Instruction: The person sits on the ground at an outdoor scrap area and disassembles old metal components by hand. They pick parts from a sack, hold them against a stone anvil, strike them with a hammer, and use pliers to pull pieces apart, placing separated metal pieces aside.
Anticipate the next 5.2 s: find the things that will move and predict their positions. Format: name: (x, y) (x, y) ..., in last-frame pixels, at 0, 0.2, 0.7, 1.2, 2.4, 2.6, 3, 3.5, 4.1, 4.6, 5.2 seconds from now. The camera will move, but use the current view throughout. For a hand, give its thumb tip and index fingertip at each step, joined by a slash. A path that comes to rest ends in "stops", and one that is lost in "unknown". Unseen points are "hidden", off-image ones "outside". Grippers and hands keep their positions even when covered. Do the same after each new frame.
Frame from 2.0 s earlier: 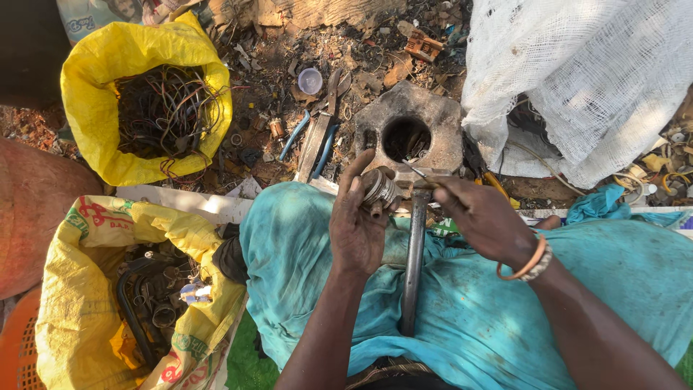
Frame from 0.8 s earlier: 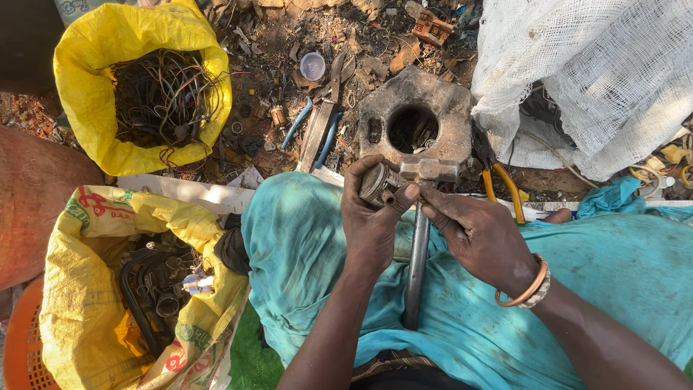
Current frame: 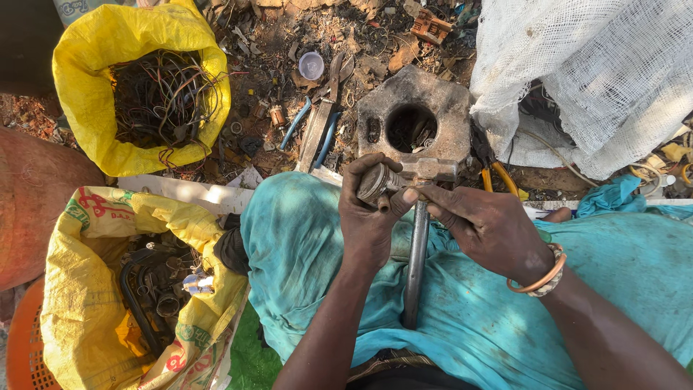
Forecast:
small grooved metal piston: (380, 185) (383, 187) (386, 191) (383, 193) (398, 195) (388, 182) (386, 183) (389, 186) (423, 194) (414, 210) (421, 194)
green-handled screwdriver: (466, 208) (470, 211) (474, 214) (469, 220) (453, 195) (452, 196) (451, 198) (453, 194) (470, 200) (467, 202) (476, 197)
left hand: (417, 197)/(384, 161) (417, 205)/(383, 160) (419, 203)/(387, 165) (414, 194)/(383, 173) (431, 206)/(401, 167) (411, 195)/(386, 155) (407, 199)/(381, 155) (401, 206)/(385, 161) (409, 205)/(407, 182) (368, 179)/(361, 179) (165, 268)/(140, 266)
right hand: (433, 216)/(423, 184) (432, 222)/(418, 191) (433, 223)/(419, 193) (430, 222)/(415, 190) (439, 201)/(437, 174) (437, 203)/(434, 178) (434, 205)/(433, 181) (437, 196)/(438, 177) (436, 200)/(429, 177) (428, 222)/(421, 185) (438, 204)/(436, 176)

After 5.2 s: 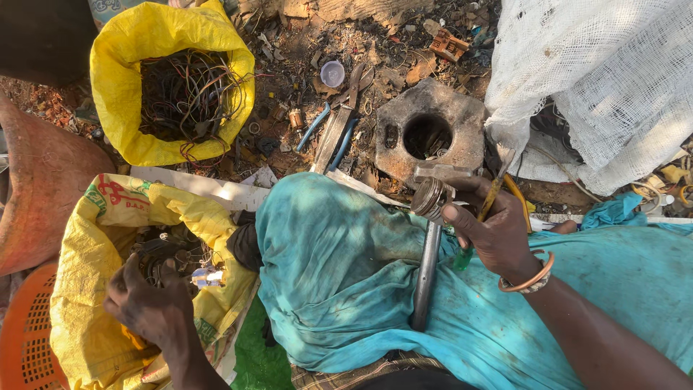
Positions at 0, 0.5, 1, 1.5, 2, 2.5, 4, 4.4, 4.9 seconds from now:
small grooved metal piston: (433, 200) (442, 196) (442, 197) (440, 201) (434, 210) (430, 209) (415, 200) (426, 205) (427, 209)
green-handled screwdriver: (486, 206) (498, 213) (492, 225) (494, 220) (480, 231) (472, 243) (496, 222) (505, 225) (497, 229)
left hand: (172, 261)/(149, 257) (430, 210)/(416, 180) (418, 217)/(424, 175) (425, 218)/(427, 177) (424, 224)/(430, 183) (411, 228)/(430, 180) (444, 209)/(416, 172) (455, 217)/(421, 177) (453, 218)/(425, 182)
right hand: (450, 210)/(447, 184) (441, 223)/(458, 183) (434, 229)/(458, 185) (440, 226)/(458, 186) (431, 240)/(446, 193) (425, 241)/(443, 198) (436, 234)/(452, 200) (438, 227)/(463, 206) (435, 233)/(457, 224)

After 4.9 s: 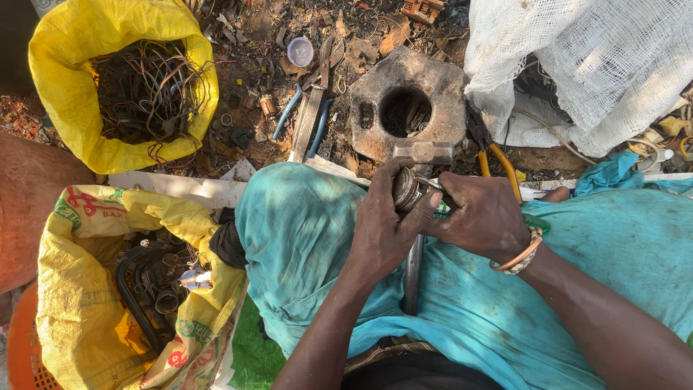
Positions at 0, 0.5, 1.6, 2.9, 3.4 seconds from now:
green-handled screwdriver: (485, 204) (483, 201) (480, 199) (471, 201) (461, 215)
left hand: (436, 198)/(407, 162) (436, 201)/(400, 168) (445, 209)/(408, 177) (433, 221)/(408, 169) (433, 235)/(413, 167)
right hand: (421, 213)/(444, 202) (418, 216)/(446, 200) (415, 222)/(444, 210) (413, 217)/(444, 196) (416, 233)/(422, 167)

